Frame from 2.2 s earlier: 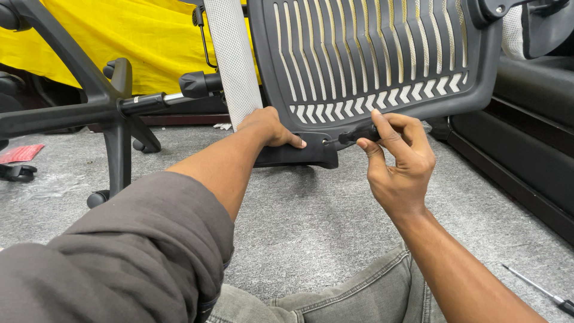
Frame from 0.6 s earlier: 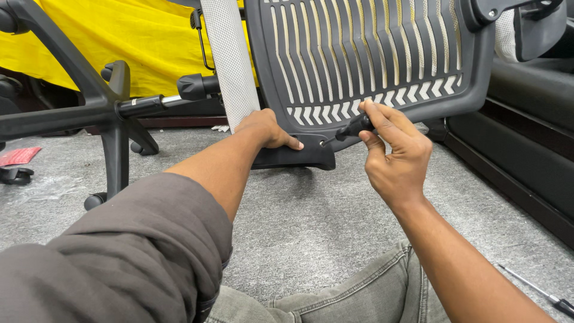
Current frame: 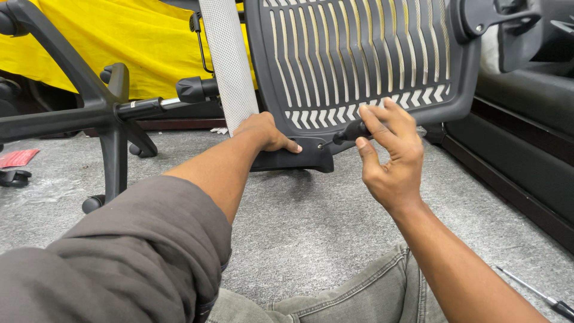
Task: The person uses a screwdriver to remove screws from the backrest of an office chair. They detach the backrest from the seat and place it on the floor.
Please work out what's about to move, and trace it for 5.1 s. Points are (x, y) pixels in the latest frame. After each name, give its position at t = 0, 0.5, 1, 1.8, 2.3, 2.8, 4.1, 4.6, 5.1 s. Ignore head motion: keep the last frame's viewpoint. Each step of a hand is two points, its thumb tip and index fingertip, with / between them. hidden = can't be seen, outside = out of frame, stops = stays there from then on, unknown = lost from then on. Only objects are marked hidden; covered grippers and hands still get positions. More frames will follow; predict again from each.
large black-handled flathead screwdriver: (352, 133) (351, 128) (345, 127) (383, 153) (368, 221) (338, 266) (330, 282) (339, 261) (349, 241)
office chair with grey mesh seat, armrests and wheeled base: (231, 72) (232, 72) (233, 73) (237, 75) (227, 86) (201, 129) (192, 136) stops
small metal screw: (320, 146) (320, 145) (321, 146) (324, 150) (317, 169) (300, 238) hidden hidden (296, 246)
left hand: (300, 153)/(270, 132) (300, 152)/(270, 132) (301, 153)/(270, 134) (304, 154)/(286, 129) (303, 171)/(316, 158) (288, 240)/(303, 231) (284, 246)/(295, 235) (281, 223)/(283, 230) (279, 225)/(278, 233)
right hand: (359, 140)/(360, 109) (361, 132)/(364, 102) (347, 129)/(349, 100) (398, 132)/(423, 110) (353, 176)/(349, 175) (316, 229)/(320, 227) (296, 262)/(300, 266) (298, 264)/(298, 258) (307, 251)/(307, 252)

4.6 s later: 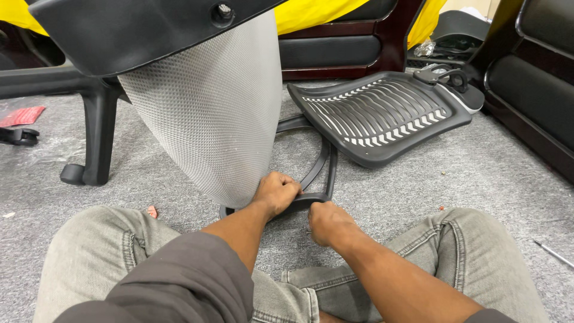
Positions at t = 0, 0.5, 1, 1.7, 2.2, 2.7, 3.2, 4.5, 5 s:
large black-handled flathead screwdriver: (358, 227) (369, 207) (381, 185) (513, 262) (518, 314) (511, 305) hidden (341, 237) (338, 207)
office chair with grey mesh seat, armrests and wheeled base: (205, 90) (203, 90) (201, 98) (218, 95) (218, 95) (218, 95) (218, 95) (177, 90) (137, 82)
small metal screw: hidden (313, 210) (369, 187) (477, 198) (490, 246) hidden hidden hidden hidden
left hand: (298, 187)/(300, 194) (296, 190)/(295, 197) (325, 189)/(315, 194) (343, 196)/(341, 200) (353, 191)/(344, 196) (346, 190)/(346, 194) (328, 177)/(325, 178) (265, 223)/(272, 207) (209, 220)/(222, 204)
right hand: (315, 228)/(315, 223) (325, 216)/(325, 217) (372, 192)/(378, 196) (476, 203)/(478, 211) (490, 254)/(490, 258) (485, 251)/(491, 256) (494, 218)/(493, 206) (304, 209)/(313, 194) (303, 177)/(310, 168)

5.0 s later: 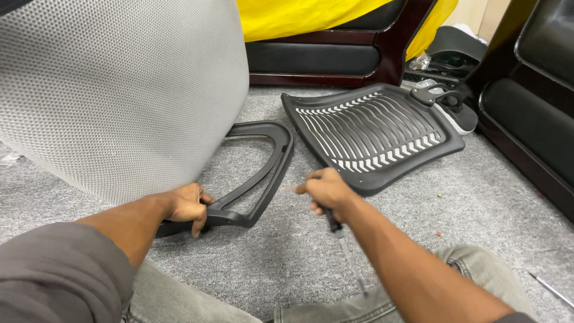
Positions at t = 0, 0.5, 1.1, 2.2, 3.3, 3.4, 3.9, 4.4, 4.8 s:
large black-handled flathead screwdriver: (335, 224) (416, 212) (446, 208) (420, 181) (441, 180) (442, 180) (440, 177) (440, 176) (430, 174)
black slatted chair backrest with headrest: (370, 133) (370, 133) (362, 122) (365, 141) (316, 177) (311, 178) (300, 173) stops
office chair with grey mesh seat, armrests and wheeled base: (121, 81) (161, 83) stops
left hand: (195, 233)/(211, 215) (297, 165)/(284, 164) (319, 150)/(308, 156) (311, 169)/(306, 175) (215, 179)/(208, 179) (206, 177)/(198, 176) (195, 158)/(183, 142) (278, 179)/(272, 157) (365, 202)/(352, 171)
right hand: (298, 191)/(306, 181) (371, 195)/(372, 188) (393, 199)/(388, 189) (406, 176)/(422, 169) (448, 147)/(468, 157) (447, 144)/(470, 155) (439, 144)/(463, 150) (438, 146)/(461, 147) (421, 152)/(451, 149)

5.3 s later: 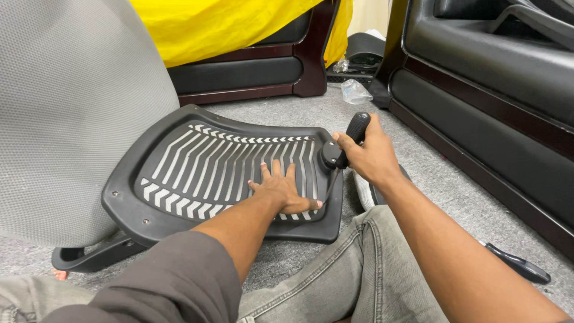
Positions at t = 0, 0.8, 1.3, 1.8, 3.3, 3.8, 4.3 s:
large black-handled flathead screwdriver: (345, 154) (346, 157) (348, 159) (347, 158) (367, 141) (364, 138) (369, 124)
black slatted chair backrest with headrest: (231, 175) (231, 175) (238, 176) (233, 178) (223, 183) stops
left hand: (320, 205)/(291, 166) (315, 214)/(291, 173) (281, 249)/(293, 206) (276, 250)/(294, 224) (322, 206)/(308, 174) (346, 200)/(322, 152) (351, 212)/(322, 155)
right hand: (335, 135)/(358, 130) (337, 136)/(358, 130) (338, 137)/(359, 132) (337, 136)/(359, 133) (360, 125)/(390, 116) (356, 125)/(391, 107) (373, 115)/(407, 81)

